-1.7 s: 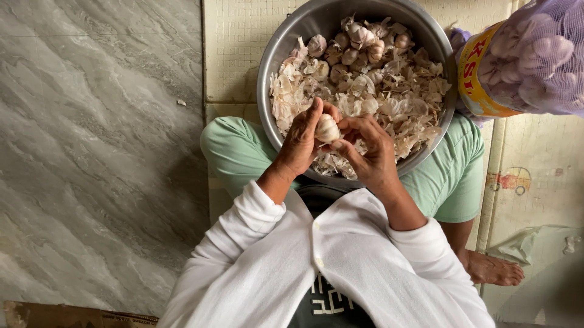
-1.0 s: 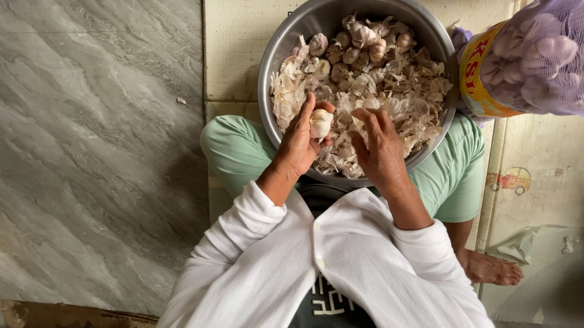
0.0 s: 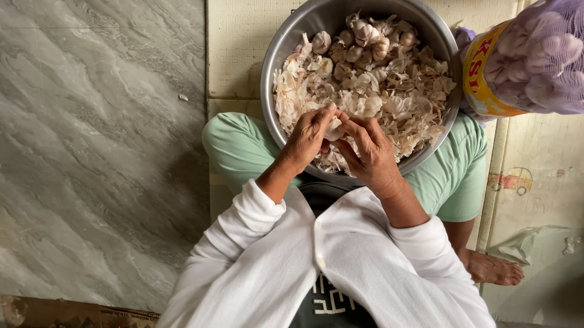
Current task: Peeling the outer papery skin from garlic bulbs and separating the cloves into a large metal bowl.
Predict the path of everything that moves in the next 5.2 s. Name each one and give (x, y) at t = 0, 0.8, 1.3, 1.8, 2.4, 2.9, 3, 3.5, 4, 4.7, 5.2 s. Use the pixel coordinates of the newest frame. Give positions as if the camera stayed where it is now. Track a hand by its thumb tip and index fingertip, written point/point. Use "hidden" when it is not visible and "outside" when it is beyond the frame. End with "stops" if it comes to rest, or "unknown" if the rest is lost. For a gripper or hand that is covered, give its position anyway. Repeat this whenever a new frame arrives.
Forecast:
white garlic bulb: (333, 128) (317, 113) (334, 119) (320, 116) (323, 115) (324, 115) (322, 116) (348, 120) (484, 116) hidden hidden
left hand: (331, 105)/(346, 120) (304, 85)/(325, 100) (328, 99)/(346, 110) (308, 87)/(333, 103) (309, 88)/(333, 102) (309, 85)/(333, 101) (305, 83)/(332, 102) (315, 96)/(335, 76) (304, 125)/(305, 121) (306, 120)/(303, 119) (311, 122)/(305, 124)
right hand: (335, 136)/(337, 124) (343, 150)/(339, 146) (337, 126)/(335, 120) (354, 129)/(355, 121) (334, 135)/(330, 134) (335, 135)/(328, 129) (351, 138)/(345, 130) (349, 133)/(360, 100) (476, 136)/(519, 102) outside (338, 72)/(341, 62)

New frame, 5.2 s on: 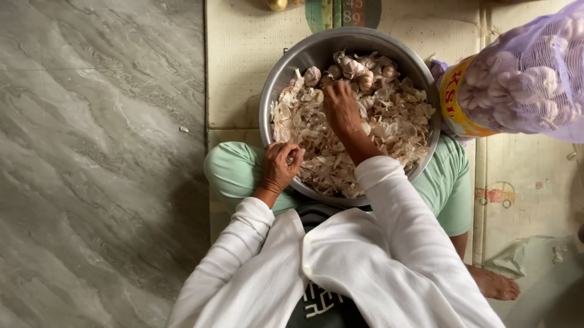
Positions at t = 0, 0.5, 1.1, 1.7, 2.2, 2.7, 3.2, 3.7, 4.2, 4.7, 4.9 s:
pinkish garlic bulb: (365, 80) (371, 76) (331, 134) (320, 136) (325, 136) (334, 137) stops
left hand: (304, 148)/(299, 150) (306, 148)/(300, 149) (341, 142)/(335, 122) (326, 146)/(321, 123) (325, 150)/(323, 118) (329, 146)/(331, 119) (340, 151)/(332, 117) (332, 138)/(332, 116) (316, 129)/(327, 117) (327, 136)/(327, 118) (327, 135)/(331, 124)
right hand: (327, 101)/(329, 93) (365, 84)/(376, 68) (346, 140)/(346, 127) (353, 131)/(350, 114) (326, 148)/(334, 128) (331, 144)/(341, 135) (336, 147)/(340, 138) (334, 148)/(344, 135) (339, 146)/(344, 136) (330, 148)/(336, 142) (337, 143)/(336, 141)

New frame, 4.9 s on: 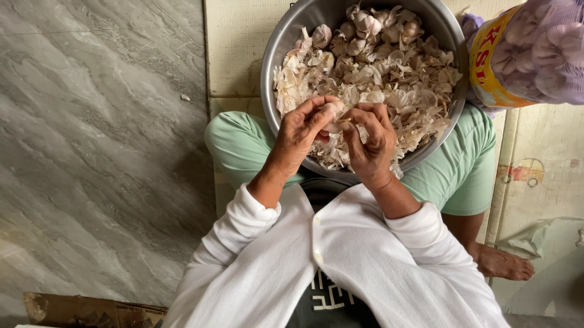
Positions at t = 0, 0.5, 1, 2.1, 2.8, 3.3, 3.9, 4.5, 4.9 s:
pinkish garlic bulb: (332, 110) (328, 116) (319, 112) (325, 102) (335, 106) (334, 108) (329, 107) (344, 104) (347, 102)
left hand: (331, 110)/(337, 96) (324, 112)/(337, 99) (312, 108)/(327, 93) (314, 105)/(322, 76) (333, 119)/(336, 85) (337, 120)/(338, 88) (314, 101)/(319, 91) (338, 111)/(341, 81) (336, 114)/(333, 97)
right hand: (342, 119)/(341, 117) (339, 119)/(335, 124) (327, 127)/(336, 114) (328, 156)/(324, 152) (341, 121)/(349, 107) (341, 132)/(344, 132) (355, 145)/(350, 143) (356, 120)/(364, 98) (348, 117)/(356, 111)

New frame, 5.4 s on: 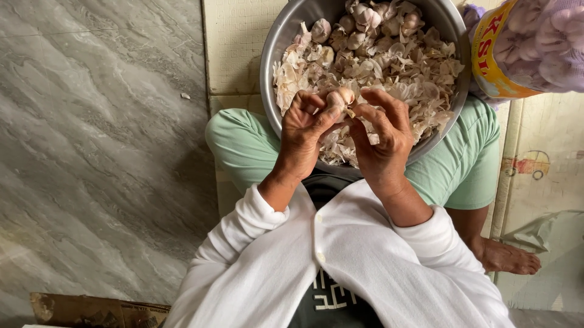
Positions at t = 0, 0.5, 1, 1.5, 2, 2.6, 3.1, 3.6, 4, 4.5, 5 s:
pinkish garlic bulb: (340, 100) (335, 100) (335, 105) (338, 101) (335, 105) (335, 106) (335, 102) (335, 103) (332, 106) (325, 106) (321, 111)
left hand: (335, 109)/(318, 110) (327, 100)/(319, 93) (317, 97)/(318, 98) (339, 106)/(332, 89) (332, 108)/(323, 93) (332, 103)/(323, 91) (331, 102)/(325, 93) (327, 100)/(321, 95) (322, 100)/(324, 94) (311, 90)/(324, 100) (310, 92)/(329, 100)
right hand: (347, 113)/(353, 112) (336, 126)/(338, 130) (378, 114)/(374, 104) (343, 114)/(347, 111) (350, 116)/(351, 114) (343, 122)/(340, 125) (338, 115)/(344, 110) (331, 128)/(331, 130) (335, 125)/(333, 113) (376, 117)/(372, 116) (342, 144)/(336, 145)

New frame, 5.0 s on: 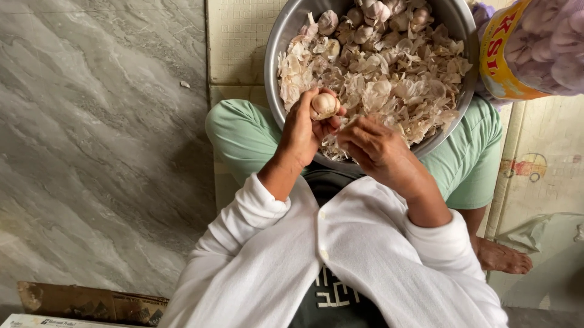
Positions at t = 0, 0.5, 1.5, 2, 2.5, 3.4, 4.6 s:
pinkish garlic bulb: (324, 106) (344, 109) hidden hidden hidden hidden hidden
small cream garlic bulb: (332, 48) (332, 48) (332, 48) (339, 42) (318, 94) (314, 112) (322, 108)
left hand: (313, 86)/(332, 95) (328, 90)/(358, 105) (325, 114)/(322, 117) (323, 113)/(320, 116) (309, 76)/(325, 93) (317, 103)/(319, 99) (317, 94)/(329, 99)
right hand: (345, 140)/(340, 140) (347, 122)/(349, 89) (373, 68)/(366, 55) (341, 53)/(340, 32) (330, 97)/(333, 94) (351, 106)/(348, 102) (325, 116)/(325, 118)

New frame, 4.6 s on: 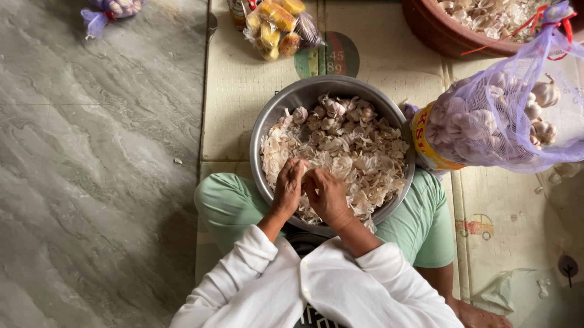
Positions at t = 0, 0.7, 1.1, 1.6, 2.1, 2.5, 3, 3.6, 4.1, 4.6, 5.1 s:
small cream garlic bulb: (304, 170) (305, 175) (303, 171) (302, 165) (309, 165) (308, 166) (300, 160) (310, 161) (313, 165) (317, 165) (320, 168)
left hand: (299, 161)/(309, 166) (310, 174)/(317, 167) (296, 156)/(313, 163) (293, 159)/(301, 149) (309, 165)/(311, 151) (305, 163)/(305, 154) (288, 154)/(294, 150) (312, 162)/(308, 149) (309, 163)/(311, 152) (317, 166)/(316, 155) (318, 165)/(316, 156)
right hand: (306, 179)/(306, 180) (314, 180)/(311, 184) (310, 176)/(310, 173) (311, 174)/(312, 170) (321, 168)/(319, 169) (320, 168)/(318, 172) (306, 200)/(306, 199) (319, 174)/(324, 164) (320, 173)/(323, 167) (325, 172)/(327, 171) (329, 169)/(328, 172)

